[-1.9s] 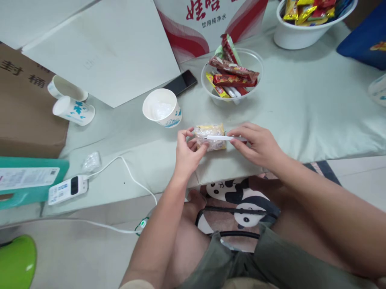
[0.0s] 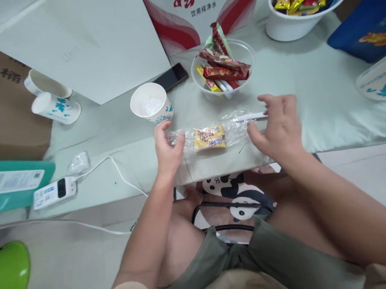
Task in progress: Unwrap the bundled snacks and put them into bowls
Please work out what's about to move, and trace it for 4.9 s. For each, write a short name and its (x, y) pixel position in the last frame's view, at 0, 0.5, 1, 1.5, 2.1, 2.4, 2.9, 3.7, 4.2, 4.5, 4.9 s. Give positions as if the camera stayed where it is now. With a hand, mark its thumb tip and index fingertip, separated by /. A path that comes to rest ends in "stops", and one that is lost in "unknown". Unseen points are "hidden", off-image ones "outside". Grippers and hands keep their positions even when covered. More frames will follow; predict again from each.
yellow snack packets: (209, 137) (209, 137) (209, 137) (211, 138) (204, 142) (201, 141) (208, 142) (249, 100) (234, 43) (231, 48) (219, 56)
clear plastic wrap sheet: (212, 136) (209, 142) (217, 152) (216, 154) (215, 166) (199, 164) (195, 163) (203, 174) (199, 162) (199, 159) (190, 158)
left hand: (182, 134)/(173, 127) (179, 134)/(180, 136) (192, 168)/(192, 175) (202, 151)/(200, 137) (188, 139)/(185, 145) (180, 139)/(178, 146) (183, 143)/(184, 144) (169, 142)/(167, 141) (167, 141)/(166, 138) (169, 140)/(169, 137) (169, 141)/(170, 138)
right hand: (247, 126)/(250, 102) (236, 132)/(234, 135) (269, 124)/(268, 134) (224, 158)/(218, 163) (218, 153)/(200, 135) (214, 151)/(196, 131) (211, 150)/(201, 136) (256, 104)/(246, 95) (225, 56)/(231, 17) (228, 59)/(226, 19) (214, 66)/(211, 40)

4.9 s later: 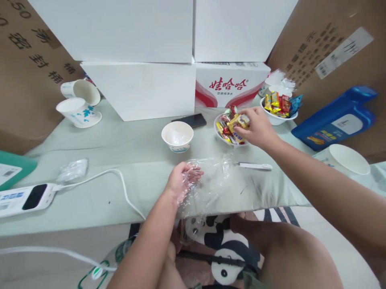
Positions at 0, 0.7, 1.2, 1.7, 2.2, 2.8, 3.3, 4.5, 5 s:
yellow snack packets: (238, 123) (240, 124) (236, 127) (238, 132) (243, 132) stops
clear plastic wrap sheet: (206, 189) (203, 190) (204, 188) (204, 189) (204, 186) (196, 202) (227, 180) (209, 180) (214, 184)
left hand: (191, 169)/(193, 167) (189, 170)/(193, 166) (190, 168)/(192, 166) (190, 167)/(191, 166) (191, 166)/(191, 167) (188, 173)/(192, 176) (184, 183)/(192, 177) (184, 168)/(180, 173) (179, 188)/(182, 177)
right hand: (234, 128)/(235, 114) (216, 130)/(214, 122) (224, 132)/(228, 117) (247, 131)/(241, 131) (247, 131)/(244, 127) (218, 174)/(219, 175) (263, 161)/(274, 166) (235, 196)/(238, 200) unknown

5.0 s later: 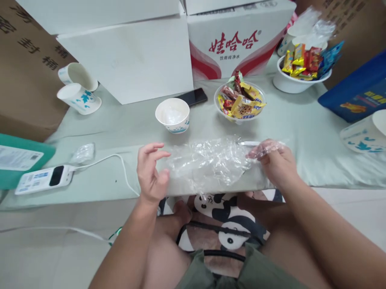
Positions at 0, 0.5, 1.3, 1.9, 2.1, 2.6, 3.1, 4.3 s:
clear plastic wrap sheet: (210, 164) (216, 168) (213, 171) (211, 201) (218, 232) (230, 212) (219, 197) (223, 185)
left hand: (167, 169)/(171, 157) (188, 171)/(185, 176) (176, 173)/(172, 169) (172, 158)/(169, 159) (198, 171)/(199, 174) (221, 184)/(216, 159) (209, 172)/(205, 154) (208, 173)/(198, 166)

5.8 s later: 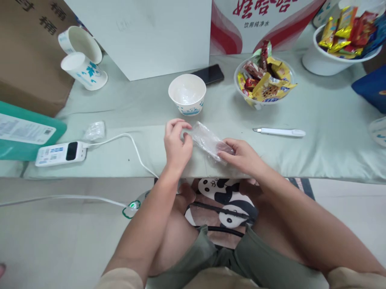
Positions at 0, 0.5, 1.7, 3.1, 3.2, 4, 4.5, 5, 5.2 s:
left hand: (193, 136)/(196, 132) (206, 141)/(208, 138) (154, 127)/(154, 129) (179, 141)/(168, 144) (180, 144)/(169, 147) (131, 124)/(125, 136) (93, 123)/(102, 115) (104, 121)/(108, 114) (110, 121)/(110, 114)
right hand: (218, 154)/(218, 155) (211, 148)/(214, 136) (178, 94)/(180, 94) (177, 150)/(199, 157) (179, 151)/(200, 158) (160, 149)/(183, 156) (86, 89)/(110, 101) (73, 50)/(72, 55) (81, 39)/(85, 48)

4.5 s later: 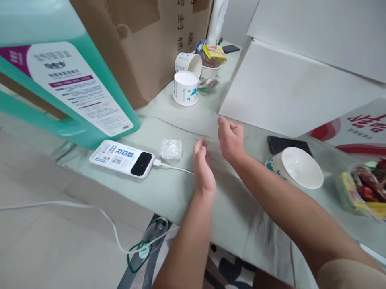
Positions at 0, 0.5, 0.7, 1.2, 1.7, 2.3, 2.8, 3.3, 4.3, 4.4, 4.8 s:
white paper cup with blue print: (186, 88) (186, 88) (186, 88) (186, 88) (186, 88) (186, 88) (171, 125) (181, 141) outside outside outside
white paper cup with blue print: (189, 64) (189, 64) (189, 64) (189, 64) (189, 64) (189, 64) (189, 64) (189, 64) (374, 209) (381, 225) outside
white bowl of snacks with large yellow packet: (210, 61) (210, 61) (210, 59) (212, 63) (205, 72) (192, 96) stops
left hand: (200, 147)/(203, 139) (203, 146)/(199, 136) (207, 148)/(202, 137) (209, 150)/(208, 138) (207, 148)/(205, 137) (212, 152)/(197, 142) (213, 159)/(200, 150) (190, 148)/(186, 138) outside outside outside
right hand: (217, 115)/(228, 134) (202, 72)/(199, 75) (207, 66)/(203, 72) (203, 85)/(204, 76) (194, 87)/(199, 89) (191, 114)/(187, 109) (176, 138)/(170, 117) unknown

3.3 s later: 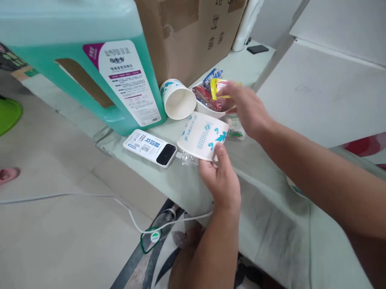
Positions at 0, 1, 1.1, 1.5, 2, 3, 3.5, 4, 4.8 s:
white paper cup with blue print: (203, 136) outside outside hidden hidden outside stops
white paper cup with blue print: (178, 99) outside outside hidden outside outside stops
plastic-wrapped green snack bundle: (236, 128) (236, 128) (236, 128) (236, 128) (236, 128) (236, 128) (236, 128) (238, 127) outside
left hand: (218, 143)/(214, 134) outside outside unknown

